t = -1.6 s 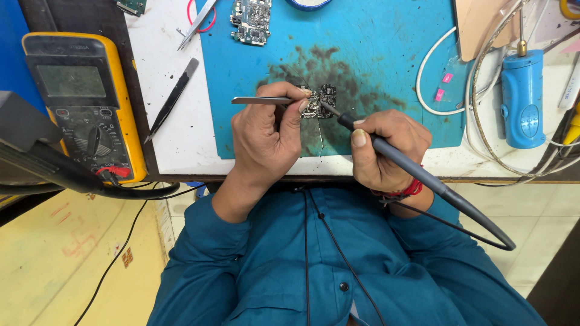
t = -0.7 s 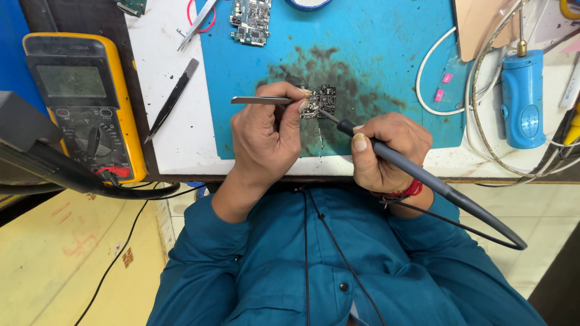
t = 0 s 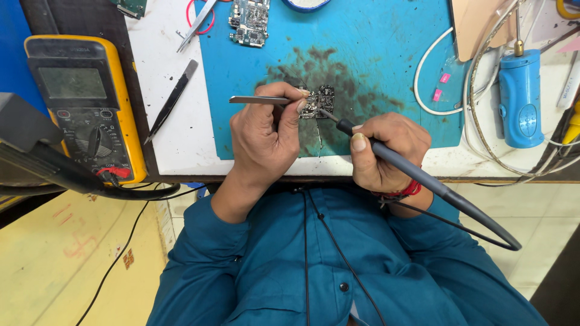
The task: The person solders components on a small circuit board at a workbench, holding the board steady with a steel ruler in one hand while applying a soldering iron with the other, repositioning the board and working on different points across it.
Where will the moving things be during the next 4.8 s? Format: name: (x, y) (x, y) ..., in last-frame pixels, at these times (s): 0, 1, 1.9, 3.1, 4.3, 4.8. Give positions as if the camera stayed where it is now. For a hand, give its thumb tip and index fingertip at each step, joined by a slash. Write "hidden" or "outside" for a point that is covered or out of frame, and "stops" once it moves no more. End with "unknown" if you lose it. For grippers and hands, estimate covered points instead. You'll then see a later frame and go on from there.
grey soldering iron: (402, 164) (397, 161) (384, 150) (396, 161) stops
right hand: (356, 131)/(364, 134) (362, 131)/(369, 120) (354, 114)/(369, 99) (349, 126)/(355, 124) stops

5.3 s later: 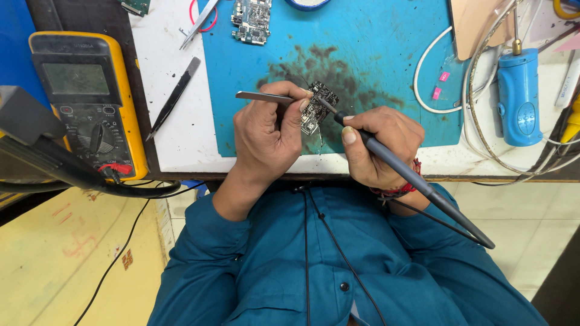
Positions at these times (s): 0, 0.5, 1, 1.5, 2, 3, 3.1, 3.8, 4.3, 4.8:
grey soldering iron: (392, 160) (391, 162) (392, 161) (393, 163) (393, 163) (395, 164) (394, 164) (395, 164) (394, 163) (376, 160)
thin flat steel tool (ruler or tweezers): (268, 97) (267, 98) (267, 99) (268, 100) (268, 101) (273, 105) (272, 105) (272, 105) (272, 105) (252, 104)
right hand: (347, 126)/(354, 122) (346, 127)/(353, 124) (346, 127)/(354, 123) (348, 128)/(355, 124) (348, 128)/(355, 125) (347, 129)/(356, 126) (348, 129)/(357, 125) (348, 128)/(357, 127) (348, 128)/(357, 127) (345, 118)/(346, 102)

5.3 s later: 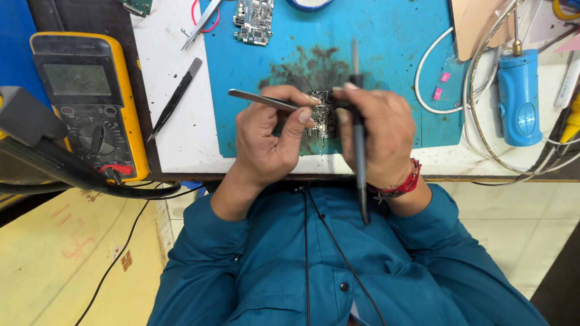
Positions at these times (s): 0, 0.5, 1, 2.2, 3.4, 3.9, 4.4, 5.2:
grey soldering iron: (360, 149) (406, 163) (399, 164) stops
right hand: (343, 108)/(347, 88) (360, 130)/(363, 124) (351, 130)/(356, 125) stops

